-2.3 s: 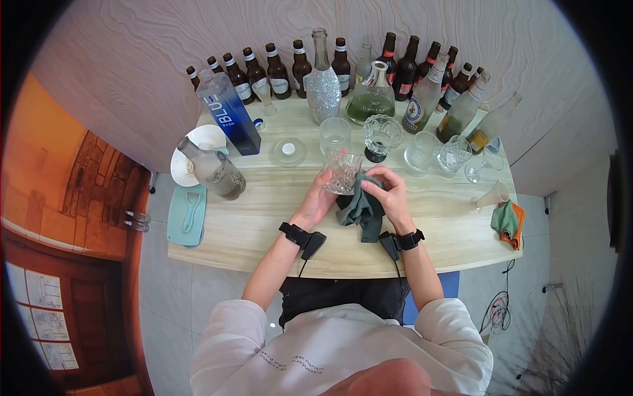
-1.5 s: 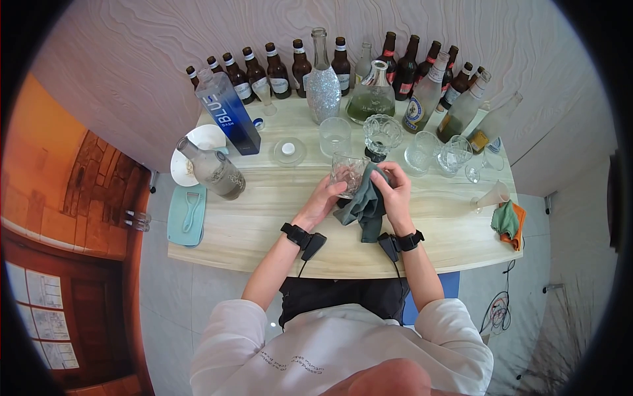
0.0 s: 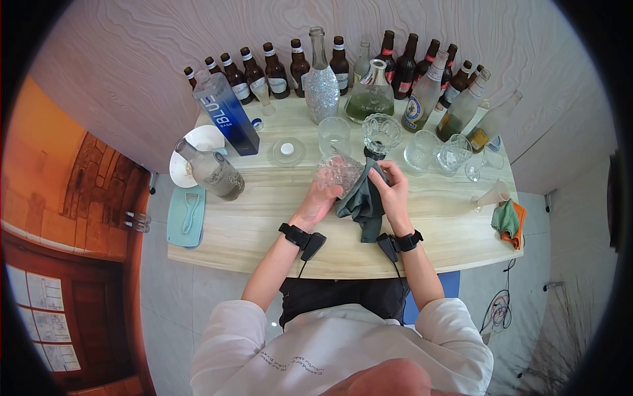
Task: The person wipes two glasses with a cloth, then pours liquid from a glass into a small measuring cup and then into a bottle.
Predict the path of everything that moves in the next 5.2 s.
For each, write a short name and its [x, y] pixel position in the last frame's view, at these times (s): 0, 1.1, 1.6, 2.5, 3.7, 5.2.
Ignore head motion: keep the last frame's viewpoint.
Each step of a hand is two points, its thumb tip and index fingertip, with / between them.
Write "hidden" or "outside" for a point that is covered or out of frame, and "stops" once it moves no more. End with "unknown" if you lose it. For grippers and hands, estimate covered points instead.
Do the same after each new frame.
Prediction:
left hand: [340, 188]/[340, 157] [353, 194]/[341, 155] [348, 192]/[343, 157] [352, 195]/[349, 159] [349, 187]/[344, 152] [346, 184]/[340, 149]
right hand: [369, 171]/[371, 166] [362, 181]/[360, 177] [378, 167]/[377, 162] [376, 173]/[375, 169] [370, 175]/[370, 172] [360, 186]/[361, 181]

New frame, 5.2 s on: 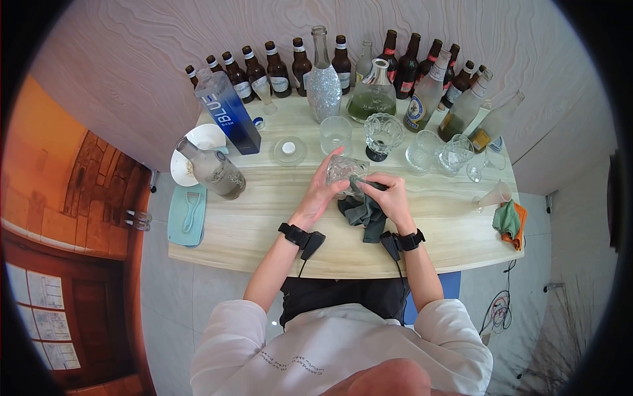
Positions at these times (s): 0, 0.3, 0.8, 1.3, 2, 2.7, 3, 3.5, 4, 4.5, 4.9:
left hand: [347, 183]/[342, 149] [350, 185]/[346, 152] [350, 184]/[345, 151] [353, 189]/[347, 153] [356, 192]/[350, 154] [334, 172]/[337, 154] [316, 162]/[340, 160] [337, 172]/[354, 167] [337, 175]/[344, 158] [333, 171]/[343, 156] [341, 178]/[351, 160]
right hand: [361, 185]/[363, 180] [369, 178]/[369, 173] [370, 177]/[370, 171] [369, 178]/[368, 175] [366, 182]/[365, 180] [372, 179]/[373, 173] [367, 182]/[368, 177] [373, 174]/[375, 164] [360, 187]/[363, 180] [360, 186]/[364, 180] [373, 173]/[375, 165]

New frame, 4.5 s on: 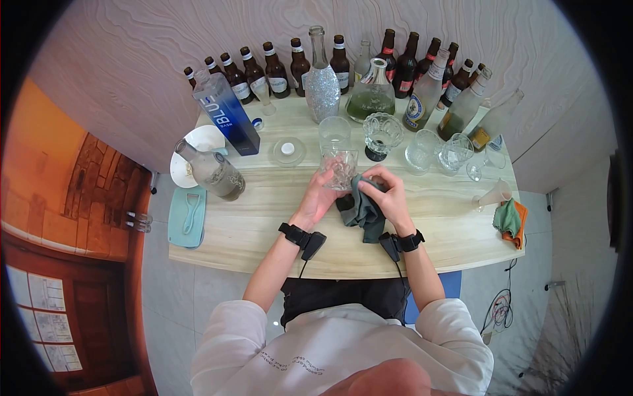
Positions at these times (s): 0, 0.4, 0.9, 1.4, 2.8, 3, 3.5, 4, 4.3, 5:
clear cut-glass tumbler: [339, 169] [346, 177] [336, 169] [343, 172] [346, 172] [350, 176] [343, 173] [338, 169] [343, 171] [344, 173]
left hand: [332, 172]/[342, 157] [340, 178]/[350, 160] [331, 171]/[342, 154] [331, 169]/[347, 160] [338, 175]/[349, 161] [338, 175]/[352, 163] [333, 170]/[346, 160] [321, 162]/[345, 159] [324, 160]/[349, 160] [342, 177]/[348, 161]
right hand: [359, 186]/[364, 180] [372, 173]/[374, 165] [355, 189]/[358, 182] [365, 178]/[367, 173] [366, 179]/[370, 173] [376, 171]/[379, 165] [362, 182]/[364, 178] stops

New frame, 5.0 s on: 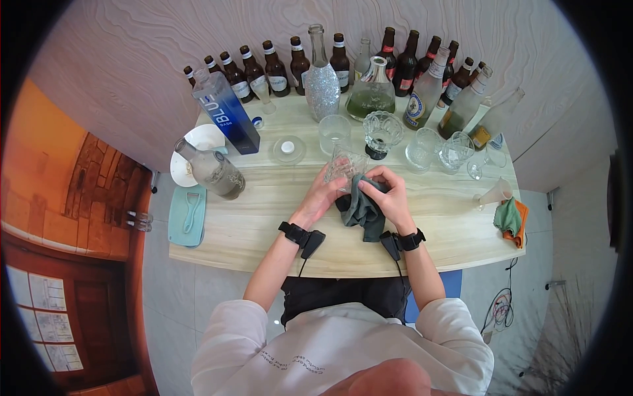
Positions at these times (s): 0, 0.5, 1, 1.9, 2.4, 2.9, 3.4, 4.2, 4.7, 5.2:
right hand: [360, 183]/[365, 180] [366, 175]/[370, 170] [373, 168]/[378, 164] [376, 169]/[380, 163] [364, 178]/[369, 173] [358, 186]/[363, 182] [378, 166]/[382, 162] [371, 170]/[374, 166] [364, 176]/[370, 172] [358, 186]/[362, 181]

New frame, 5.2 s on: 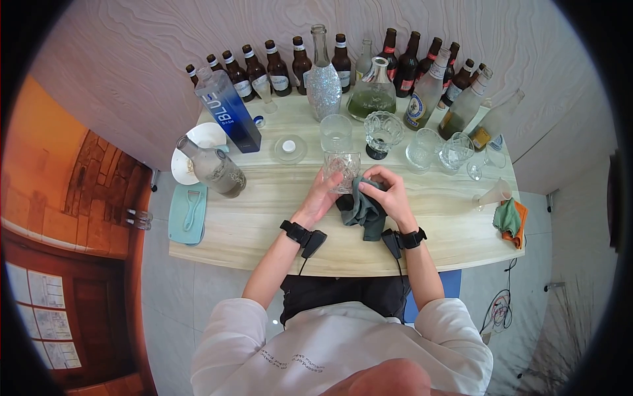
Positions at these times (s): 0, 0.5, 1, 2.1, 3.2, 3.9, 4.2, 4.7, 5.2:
left hand: [338, 173]/[345, 156] [329, 162]/[346, 154] [344, 177]/[354, 161] [349, 181]/[354, 162] [330, 165]/[350, 156] [335, 169]/[353, 163] [334, 165]/[354, 160] [337, 171]/[351, 159] [325, 160]/[347, 155]
right hand: [359, 185]/[362, 180] [356, 188]/[361, 183] [379, 167]/[383, 160] [375, 169]/[380, 166] [357, 188]/[363, 182] [367, 177]/[374, 172] [369, 175]/[376, 171] [362, 181]/[369, 175] [357, 188]/[365, 182]

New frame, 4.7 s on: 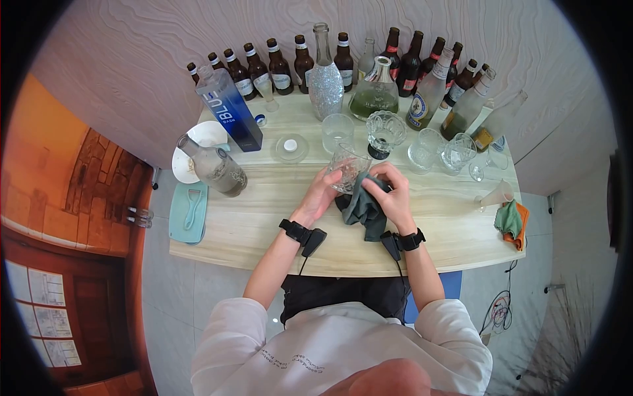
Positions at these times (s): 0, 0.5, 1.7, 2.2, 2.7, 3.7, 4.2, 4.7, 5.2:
left hand: [339, 171]/[352, 159] [326, 159]/[348, 155] [337, 173]/[352, 155] [338, 170]/[346, 154] [348, 178]/[352, 160] [341, 169]/[347, 154] [351, 180]/[349, 159] [334, 164]/[351, 157] [344, 175]/[351, 159]
right hand: [364, 181]/[371, 176] [358, 188]/[366, 182] [361, 187]/[369, 182] [357, 190]/[366, 184] [374, 172]/[380, 169] [360, 185]/[368, 181] [376, 170]/[381, 167] [359, 189]/[367, 183] [367, 179]/[374, 176]

